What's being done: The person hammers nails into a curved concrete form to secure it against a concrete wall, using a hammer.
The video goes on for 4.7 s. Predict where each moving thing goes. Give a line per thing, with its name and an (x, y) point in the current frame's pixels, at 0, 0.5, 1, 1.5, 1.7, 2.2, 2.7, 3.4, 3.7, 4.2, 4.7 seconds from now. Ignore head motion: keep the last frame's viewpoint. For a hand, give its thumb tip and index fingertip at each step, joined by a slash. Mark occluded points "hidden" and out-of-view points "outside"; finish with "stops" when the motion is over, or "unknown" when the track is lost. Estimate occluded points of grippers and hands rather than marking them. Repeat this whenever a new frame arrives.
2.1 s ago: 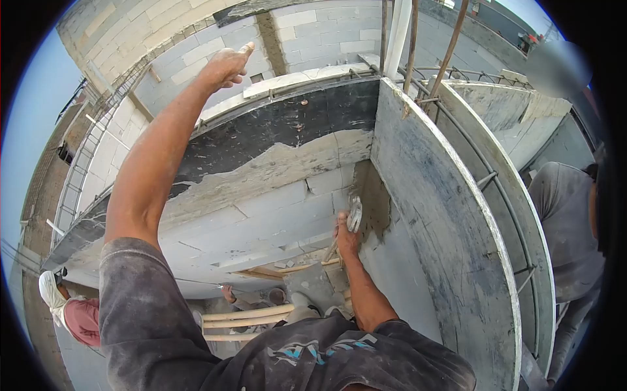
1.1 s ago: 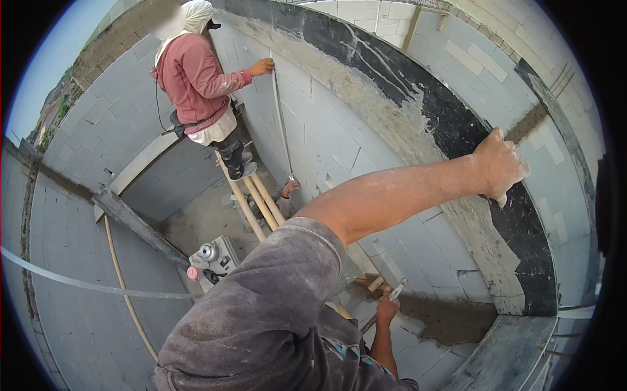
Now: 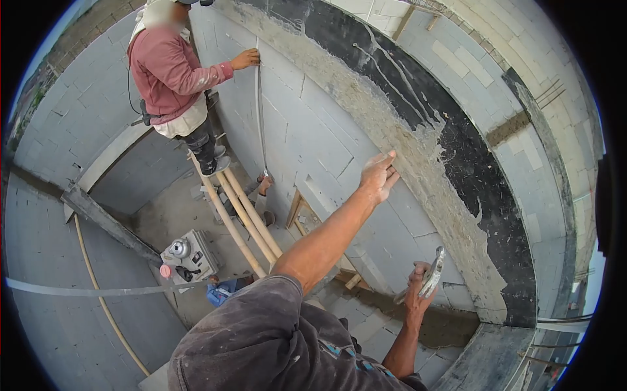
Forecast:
claw hammer with wooden handle: (425, 280) (510, 215) (502, 199) (501, 197) (497, 192) (503, 178) (498, 177) (498, 176) (500, 175) (505, 184) (502, 198)
left hand: (395, 153)/(389, 156) (356, 192)/(359, 197) (223, 269)/(224, 274) (266, 291)/(263, 294) (251, 289)/(251, 294) (265, 308)/(263, 312) (264, 282)/(265, 286) (272, 275)/(267, 279) (272, 225)/(267, 226) (253, 165)/(251, 166) (217, 139)/(218, 148)
right hand: (418, 268)/(416, 268) (525, 181)/(522, 173) (490, 161)/(507, 166) (492, 165)/(510, 161) (493, 162)/(507, 154) (493, 168)/(510, 173) (496, 181)/(511, 172) (491, 181)/(510, 168) (493, 172)/(509, 171) (493, 166)/(506, 162) (498, 169)/(512, 166)

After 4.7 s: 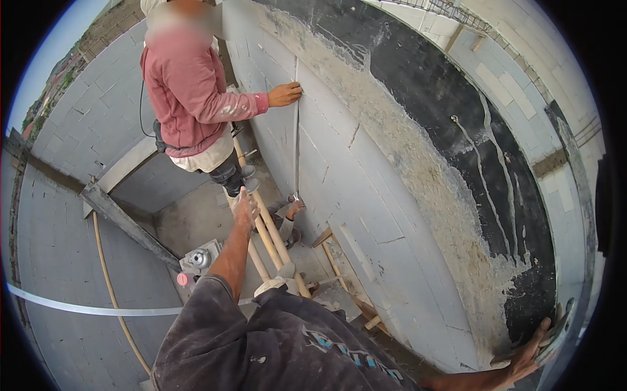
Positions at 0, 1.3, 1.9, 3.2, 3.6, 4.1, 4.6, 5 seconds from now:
claw hammer with wooden handle: (541, 344) (534, 351) (534, 351) (531, 348) (519, 337) (520, 344) stops
left hand: (244, 188)/(245, 193) (272, 197)/(272, 201) (268, 233)/(266, 236) (286, 256)/(282, 257) (282, 255)/(278, 249) (278, 238)/(274, 230) (258, 159)/(246, 163) (312, 95)/(325, 107)
right hand: (551, 317)/(564, 307) (551, 328)/(561, 324) (554, 326)/(563, 328) (551, 322)/(560, 318) (550, 300)/(567, 302) (547, 317)/(567, 313) (548, 317)/(563, 314) (551, 309)/(564, 306)

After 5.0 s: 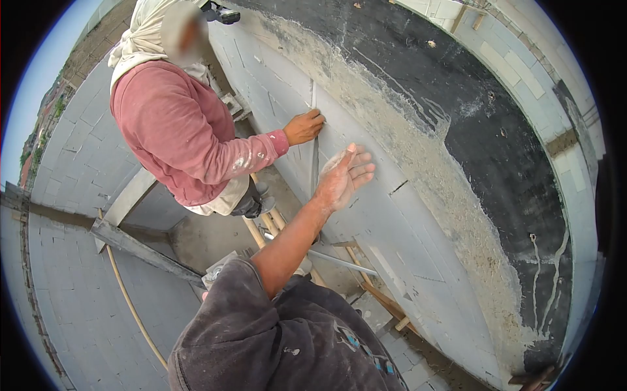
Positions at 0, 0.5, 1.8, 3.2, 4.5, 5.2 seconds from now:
claw hammer with wooden handle: (531, 379) (531, 380) hidden (474, 312) (475, 324) (476, 326)
bunch of long steel nails: hidden hidden hidden hidden (272, 160) (370, 248)
left hand: (349, 145)/(361, 151) (374, 132)/(376, 140) (462, 256)/(455, 255) (463, 257)/(451, 251) (249, 157)/(271, 140) (370, 228)/(381, 242)

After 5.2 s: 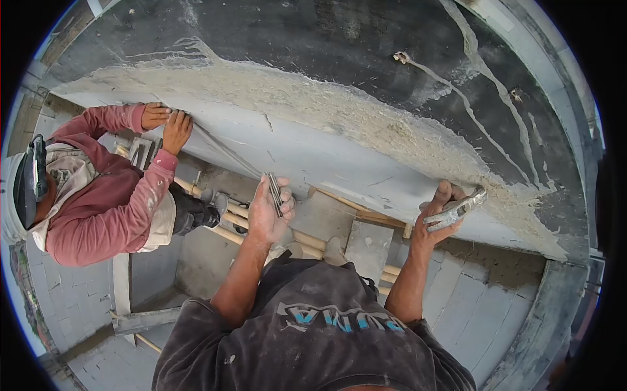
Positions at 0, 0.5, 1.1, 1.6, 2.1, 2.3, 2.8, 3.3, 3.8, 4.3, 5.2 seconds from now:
claw hammer with wooden handle: (451, 210) (431, 227) (451, 240) (449, 240) (421, 244) (402, 246) (413, 255) (422, 283) (405, 294) (395, 283) (411, 263)
bunch of long steel nails: (275, 195) (386, 210) (399, 219) (404, 224) (395, 214) (394, 207) (399, 217) (406, 202) (417, 201) (418, 195) (418, 192)
single long steel nail: hidden hidden (434, 231) (427, 241) (420, 235) (417, 232) (411, 226) (427, 223) (440, 221) (440, 218) (440, 212)
left hand: (261, 176)/(285, 182) (385, 185)/(398, 209) (411, 226)/(401, 230) (412, 206)/(415, 227) (393, 187)/(407, 208) (391, 183)/(404, 202) (397, 189)/(409, 205) (420, 204)/(426, 207) (431, 199)/(442, 201) (432, 191)/(441, 193) (435, 182)/(442, 188)
right hand: (442, 182)/(441, 191) (414, 207)/(421, 199) (438, 225)/(440, 218) (437, 228)/(438, 221) (408, 230)/(413, 225) (390, 237)/(397, 228) (406, 243)/(408, 237) (422, 270)/(415, 269) (369, 297)/(365, 300) (367, 279)/(367, 281) (380, 263)/(373, 273)

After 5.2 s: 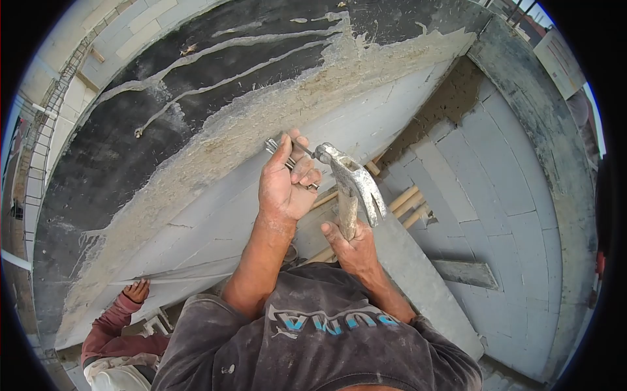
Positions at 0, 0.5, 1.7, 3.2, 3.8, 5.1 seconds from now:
claw hammer with wooden handle: (348, 195) (387, 218) (347, 208) (407, 299) (369, 196) (314, 182)
bunch of long steel nails: (281, 155) (280, 155) (193, 21) (199, 35) (196, 34) (193, 33)
single long steel nail: (302, 148) (300, 146) (288, 137) stops
left hand: (282, 135)/(293, 131) (282, 137)/(293, 132) (226, 16)/(211, 16) (237, 32)/(211, 21) (237, 37)/(207, 20) (229, 32)/(200, 17)
right hand: (324, 224)/(334, 234) (341, 232)/(347, 240) (325, 219)/(328, 217) (372, 273)/(358, 260) (327, 219)/(331, 234) (307, 207)/(313, 219)

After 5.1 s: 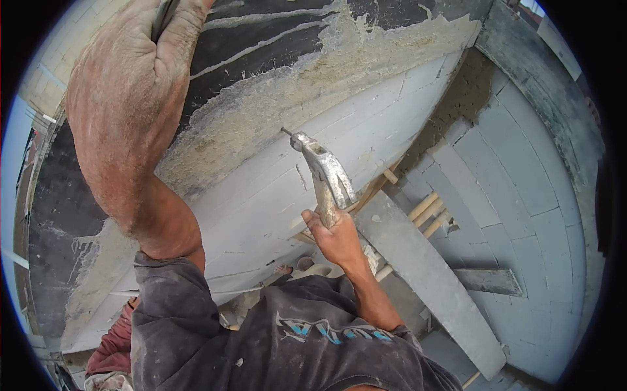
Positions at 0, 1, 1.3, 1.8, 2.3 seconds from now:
claw hammer with wooden handle: (322, 186) (392, 258) (405, 275) (350, 186) (384, 255)
bunch of long steel nails: (164, 18) (158, 26) (157, 27) (169, 25) (178, 19)
left hand: (197, 9)/(175, 5) outside/(172, 35) outside/(172, 33) (196, 15)/(186, 6) (202, 4)/(179, 7)
right hand: (314, 213)/(323, 228) (322, 214)/(321, 220) (317, 221)/(323, 225) (307, 209)/(311, 225) (358, 241)/(367, 255)

